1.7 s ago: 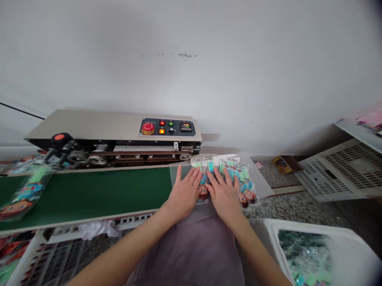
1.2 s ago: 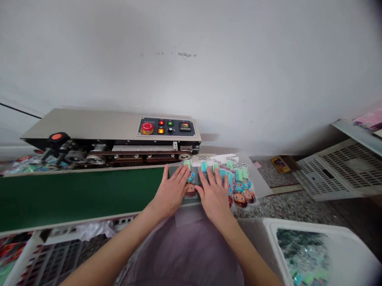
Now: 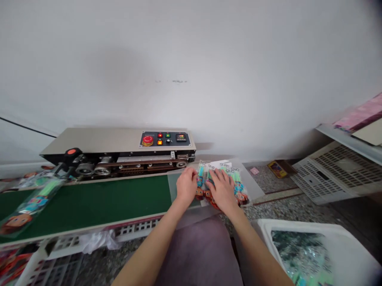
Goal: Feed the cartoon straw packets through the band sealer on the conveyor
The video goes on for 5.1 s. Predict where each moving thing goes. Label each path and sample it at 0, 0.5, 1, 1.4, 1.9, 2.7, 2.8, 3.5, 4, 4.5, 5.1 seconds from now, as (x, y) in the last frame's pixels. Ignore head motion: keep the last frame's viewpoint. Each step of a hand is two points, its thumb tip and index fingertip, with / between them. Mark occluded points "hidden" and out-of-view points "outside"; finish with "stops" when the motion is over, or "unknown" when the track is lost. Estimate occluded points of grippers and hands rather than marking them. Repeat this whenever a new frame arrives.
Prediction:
cartoon packet of blue-green straws: (201, 183) (203, 192) (194, 188) (189, 184) (158, 184) (50, 198) (50, 198) hidden hidden hidden hidden
cartoon packet of green straws: hidden hidden hidden (206, 186) (198, 185) (177, 187) (166, 187) (74, 198) hidden hidden hidden
cartoon packet of blue straws: hidden hidden hidden hidden hidden (198, 183) (199, 183) (198, 186) (196, 187) (187, 186) (122, 194)
cartoon packet of blue straws: hidden hidden hidden hidden hidden (211, 183) (211, 184) (211, 189) (211, 189) (201, 185) (199, 185)
left hand: (194, 176)/(197, 178) (196, 178)/(193, 181) (200, 193)/(203, 179) (197, 188)/(197, 176) (187, 184)/(187, 174) (179, 184)/(180, 174) (182, 183)/(183, 173) (194, 193)/(201, 180) (197, 192)/(201, 179) (189, 190)/(189, 178) (208, 194)/(206, 180)
right hand: (210, 181)/(210, 172) (204, 162)/(205, 167) (203, 167)/(201, 166) (210, 189)/(207, 178) (205, 193)/(205, 182) (196, 190)/(196, 178) (199, 188)/(199, 177) (201, 171)/(193, 168) (204, 171)/(196, 169) (198, 188)/(195, 179) (206, 173)/(197, 167)

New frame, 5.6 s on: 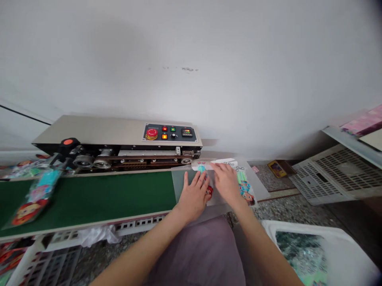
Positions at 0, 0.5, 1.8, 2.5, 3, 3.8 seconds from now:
cartoon packet of blue straws: (205, 184) (193, 181) hidden hidden hidden hidden
cartoon packet of green straws: hidden (215, 180) (190, 182) (103, 192) (103, 192) hidden
cartoon packet of green straws: hidden hidden (203, 181) (182, 183) (121, 189) hidden
cartoon packet of green straws: hidden hidden (220, 182) (206, 182) (197, 183) (109, 189)
cartoon packet of green straws: hidden hidden hidden (225, 183) (216, 182) (198, 183)
cartoon packet of green straws: (245, 188) (245, 188) (245, 188) (245, 188) (245, 188) (224, 182)
left hand: (212, 193)/(211, 179) (197, 192)/(197, 178) (191, 190)/(196, 179) (194, 185)/(192, 173) (203, 190)/(203, 177) (204, 190)/(204, 177)
right hand: (218, 172)/(211, 164) (210, 181)/(216, 170) (211, 185)/(207, 174) (204, 179)/(204, 168) (208, 183)/(210, 172) (213, 182)/(220, 172)

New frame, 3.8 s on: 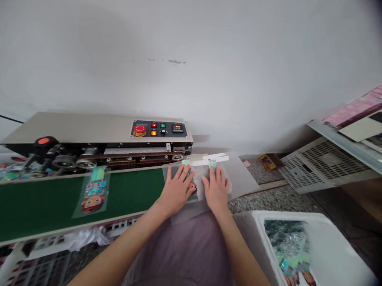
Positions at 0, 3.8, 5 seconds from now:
left hand: (195, 186)/(195, 173) outside outside/(356, 260)
right hand: (205, 177)/(211, 168) outside/(268, 282) outside

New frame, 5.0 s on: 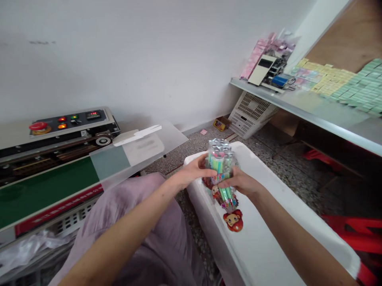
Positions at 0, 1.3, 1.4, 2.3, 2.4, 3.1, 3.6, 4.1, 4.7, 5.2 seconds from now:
bunch of cartoon straw packets: (222, 176) (115, 139) (114, 139) (112, 136) (113, 136) (120, 134) (112, 133) (124, 136) (127, 136) (139, 141)
left hand: (220, 174)/(217, 152) (117, 131)/(112, 127) (117, 131)/(112, 127) (119, 127)/(123, 127) (126, 132)/(125, 129) (122, 126)/(120, 124) (126, 132)/(124, 130) (135, 147)/(130, 137) (130, 140)/(131, 138) (136, 144)/(134, 144)
right hand: (219, 187)/(214, 172) (124, 145)/(134, 129) (126, 144)/(135, 132) (124, 121)/(128, 127) (126, 121)/(130, 127) (138, 151)/(152, 134) (140, 141)/(146, 132) (131, 145)/(137, 135) (132, 142)/(140, 135) (146, 140)/(152, 135)

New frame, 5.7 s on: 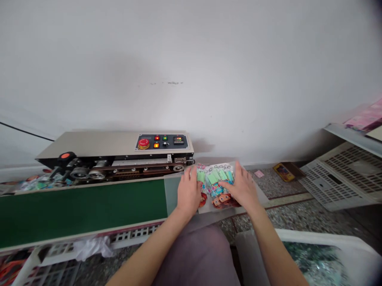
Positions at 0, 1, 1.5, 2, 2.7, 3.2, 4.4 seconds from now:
red-haired cartoon straw packet: hidden (188, 191) (184, 192) (164, 190) (73, 204) hidden hidden
red-haired cartoon straw packet: hidden (197, 192) (196, 193) (196, 193) (185, 190) (139, 196) hidden
cartoon packet of green straws: hidden hidden hidden hidden (200, 187) (192, 191) (70, 200)
left hand: (197, 181)/(195, 168) (188, 185)/(191, 174) (196, 197)/(201, 181) (192, 193)/(189, 180) (187, 196)/(186, 181) (202, 195)/(200, 181) (194, 194)/(190, 181)
right hand: (222, 180)/(237, 162) (210, 187)/(203, 175) (209, 186)/(204, 177) (205, 184)/(202, 172) (192, 187)/(193, 176) (213, 190)/(208, 180) (202, 183)/(203, 174)

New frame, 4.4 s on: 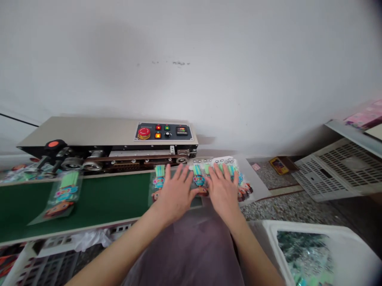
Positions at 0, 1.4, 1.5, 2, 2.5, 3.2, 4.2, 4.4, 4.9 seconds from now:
cartoon packet of green straws: hidden (199, 183) (197, 184) (152, 186) (152, 186) hidden hidden hidden hidden
cartoon packet of blue-green straws: hidden hidden hidden (201, 184) (168, 184) (68, 196) hidden hidden hidden
cartoon packet of green straws: hidden hidden hidden (216, 181) (197, 181) (156, 184) hidden hidden hidden
cartoon packet of green straws: hidden hidden hidden hidden (211, 181) (198, 182) (98, 193) hidden hidden
cartoon packet of green straws: hidden hidden hidden hidden hidden (210, 183) (170, 183) (148, 185) (148, 185)
cartoon packet of blue-green straws: hidden hidden hidden hidden hidden hidden (194, 182) (194, 184) (160, 184)
cartoon straw packet: hidden hidden hidden hidden hidden hidden (233, 181) (232, 181) (201, 181)
cartoon packet of green straws: hidden hidden hidden hidden hidden hidden (239, 182) (239, 182) (231, 181)
left hand: (199, 188)/(194, 174) (206, 188)/(205, 174) (206, 189)/(205, 175) (205, 190)/(203, 176) (191, 188)/(188, 172) (198, 188)/(196, 174) (186, 188)/(184, 173) (202, 188)/(201, 174) (187, 184)/(185, 173)
right hand: (207, 177)/(208, 167) (214, 181)/(213, 170) (214, 183)/(214, 171) (216, 182)/(215, 171) (200, 184)/(204, 170) (206, 184)/(206, 172) (197, 185)/(194, 171) (225, 180)/(224, 169) (192, 180)/(199, 166)

